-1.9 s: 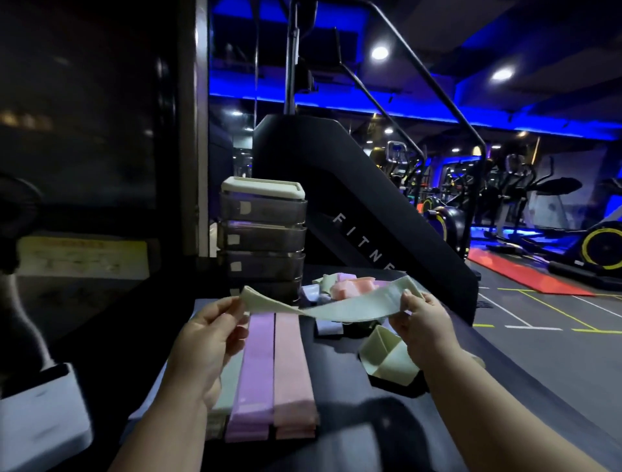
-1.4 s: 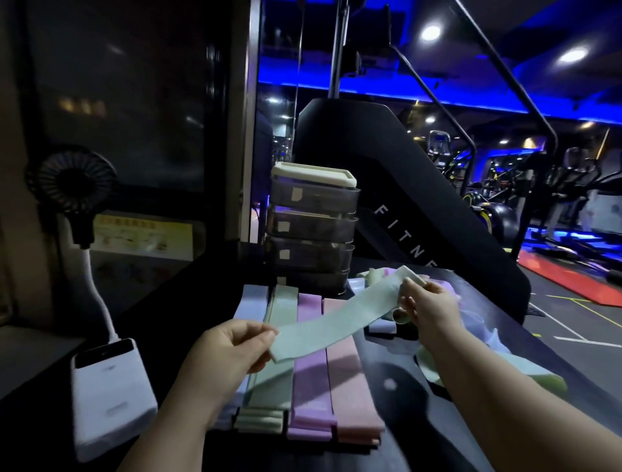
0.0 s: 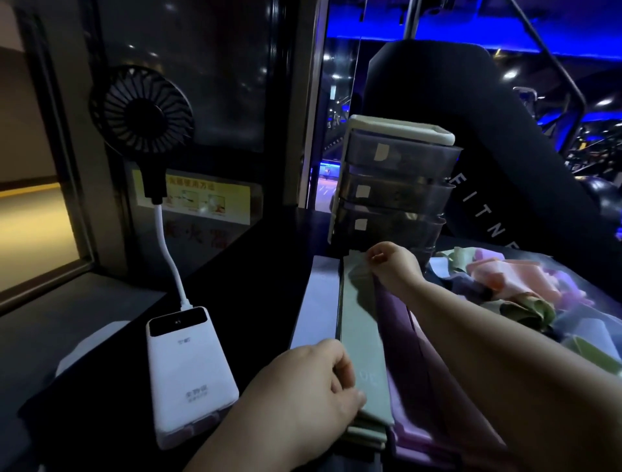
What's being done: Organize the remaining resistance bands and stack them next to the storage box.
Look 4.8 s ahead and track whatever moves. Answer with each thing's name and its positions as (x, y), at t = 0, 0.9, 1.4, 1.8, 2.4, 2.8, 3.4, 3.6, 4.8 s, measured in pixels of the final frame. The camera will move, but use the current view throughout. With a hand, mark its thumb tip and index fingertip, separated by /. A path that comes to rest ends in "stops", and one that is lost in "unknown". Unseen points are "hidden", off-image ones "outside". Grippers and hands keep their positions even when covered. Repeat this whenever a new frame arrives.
light green resistance band: (593, 355) (593, 355) (593, 355) (593, 355) outside outside outside outside outside
left hand: (370, 382)/(352, 381) (370, 375)/(356, 376) (419, 356)/(404, 358) (571, 434)/(555, 427) outside/(599, 395) (607, 369)/(594, 348) (619, 388)/(609, 382) outside/(613, 382) (615, 365)/(607, 362)
right hand: (367, 260)/(365, 259) (369, 269)/(368, 266) (409, 279)/(419, 286) (579, 348)/(585, 346) outside outside outside outside outside

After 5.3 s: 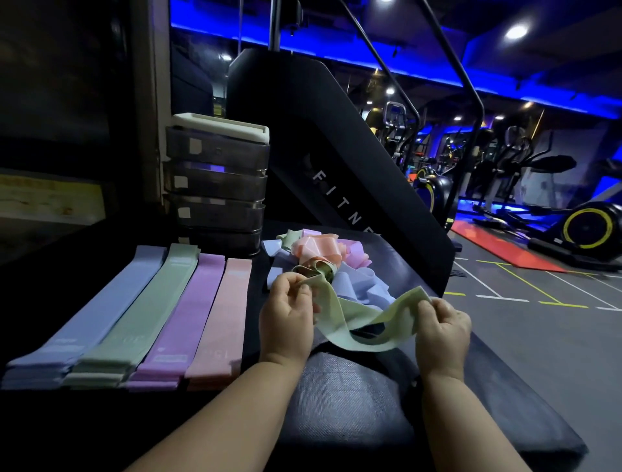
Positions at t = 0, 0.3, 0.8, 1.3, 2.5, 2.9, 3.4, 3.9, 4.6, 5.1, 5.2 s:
light green resistance band: (365, 319) (363, 318) (355, 303) (324, 306) (173, 280) (149, 284) (140, 289) (147, 297) (147, 299) (149, 300) (153, 296)
left hand: (301, 282)/(309, 283) (310, 275)/(304, 288) (308, 282)/(299, 272) (256, 290)/(255, 280) (100, 313)/(78, 307) (84, 311)/(48, 315) (98, 311)/(63, 319) (101, 322)/(90, 316) (103, 319)/(107, 303) (105, 320)/(128, 309) (107, 318)/(131, 308)
right hand: (425, 303)/(412, 308) (416, 307)/(413, 302) (450, 296)/(431, 306) (410, 318)/(412, 302) (268, 231)/(265, 228) (221, 223)/(221, 217) (197, 244)/(191, 235) (192, 257)/(185, 253) (178, 259)/(182, 250) (168, 262)/(181, 249) (171, 257)/(184, 245)

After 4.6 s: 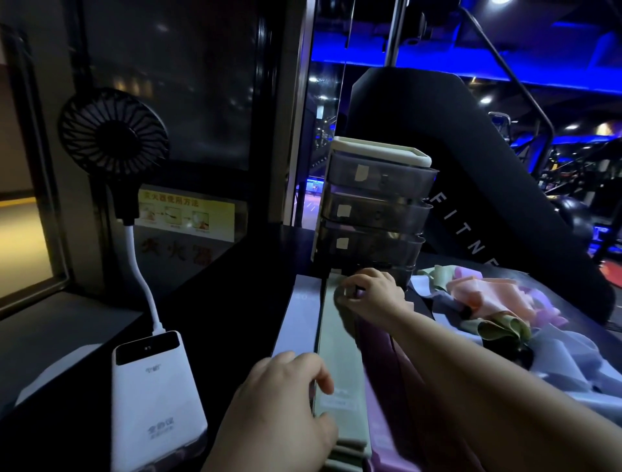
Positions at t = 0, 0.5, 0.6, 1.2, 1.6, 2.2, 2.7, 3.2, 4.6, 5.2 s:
light blue resistance band: (566, 356) (566, 356) (566, 356) (566, 356) (566, 356) (568, 354) (579, 370) outside outside (613, 367)
left hand: (333, 386)/(334, 366) (332, 386)/(349, 373) (334, 385)/(350, 372) (381, 368)/(376, 373) (534, 388)/(524, 385) (581, 375)/(535, 343) (566, 345)/(566, 356) (621, 368)/(596, 359) (574, 369)/(584, 359) (545, 328)/(537, 330)
right hand: (339, 295)/(339, 284) (333, 299)/(339, 283) (337, 294)/(343, 279) (448, 303)/(443, 306) (582, 355)/(581, 342) (581, 373)/(591, 349) (598, 368)/(611, 378) outside outside outside

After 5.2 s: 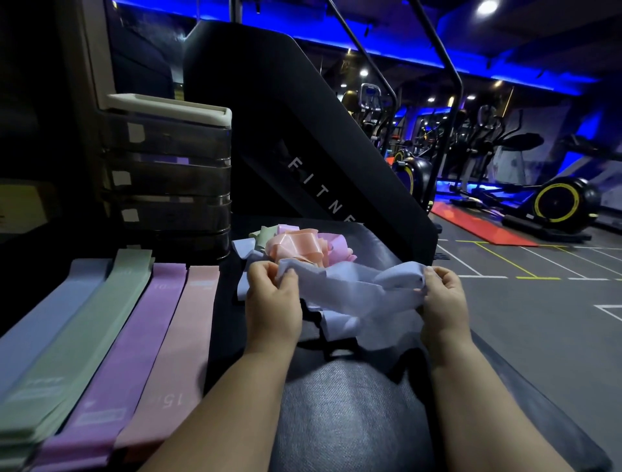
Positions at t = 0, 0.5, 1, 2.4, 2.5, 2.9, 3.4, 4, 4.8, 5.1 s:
light blue resistance band: (352, 287) (345, 287) (340, 285) (367, 293) (367, 294) (340, 314) (240, 315) (38, 304) hidden hidden
left hand: (287, 266)/(282, 269) (276, 264)/(271, 257) (267, 259)/(264, 260) (307, 286)/(281, 257) (309, 292)/(293, 262) (265, 325)/(265, 318) (158, 360)/(140, 380) outside unknown
right hand: (424, 267)/(422, 272) (417, 263)/(417, 276) (412, 292)/(406, 284) (425, 282)/(444, 278) (431, 282)/(453, 280) (401, 278)/(403, 268) (315, 266)/(303, 238) (146, 234)/(138, 218) unknown

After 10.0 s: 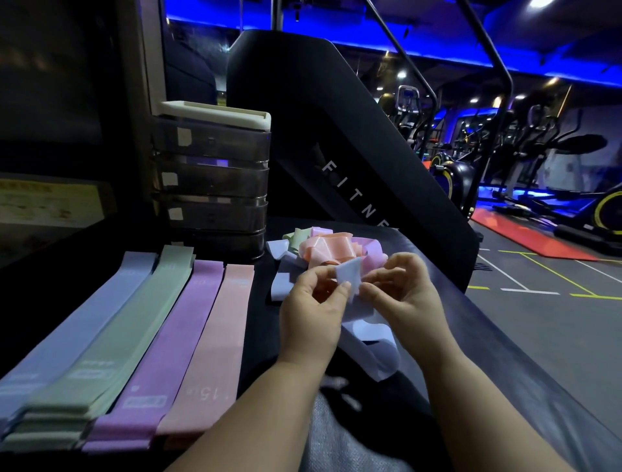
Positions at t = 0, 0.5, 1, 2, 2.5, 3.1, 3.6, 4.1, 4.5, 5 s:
light blue resistance band: (362, 311) (367, 311) (392, 310) (380, 304) (395, 318) (331, 330) (208, 307) (88, 308) (75, 319) (83, 328)
left hand: (348, 281)/(342, 271) (345, 294)/(340, 279) (391, 322)/(392, 322) (378, 307)/(370, 286) (379, 348)/(381, 348) (268, 366)/(275, 368) (119, 357)/(99, 351) outside outside outside
right hand: (359, 288)/(377, 271) (372, 276)/(377, 275) (432, 250)/(429, 250) (384, 286)/(404, 253) (413, 279)/(442, 258) (391, 293)/(386, 262) (291, 239)/(276, 232) (167, 228)/(167, 222) (146, 243)/(140, 235) (139, 266)/(133, 246)

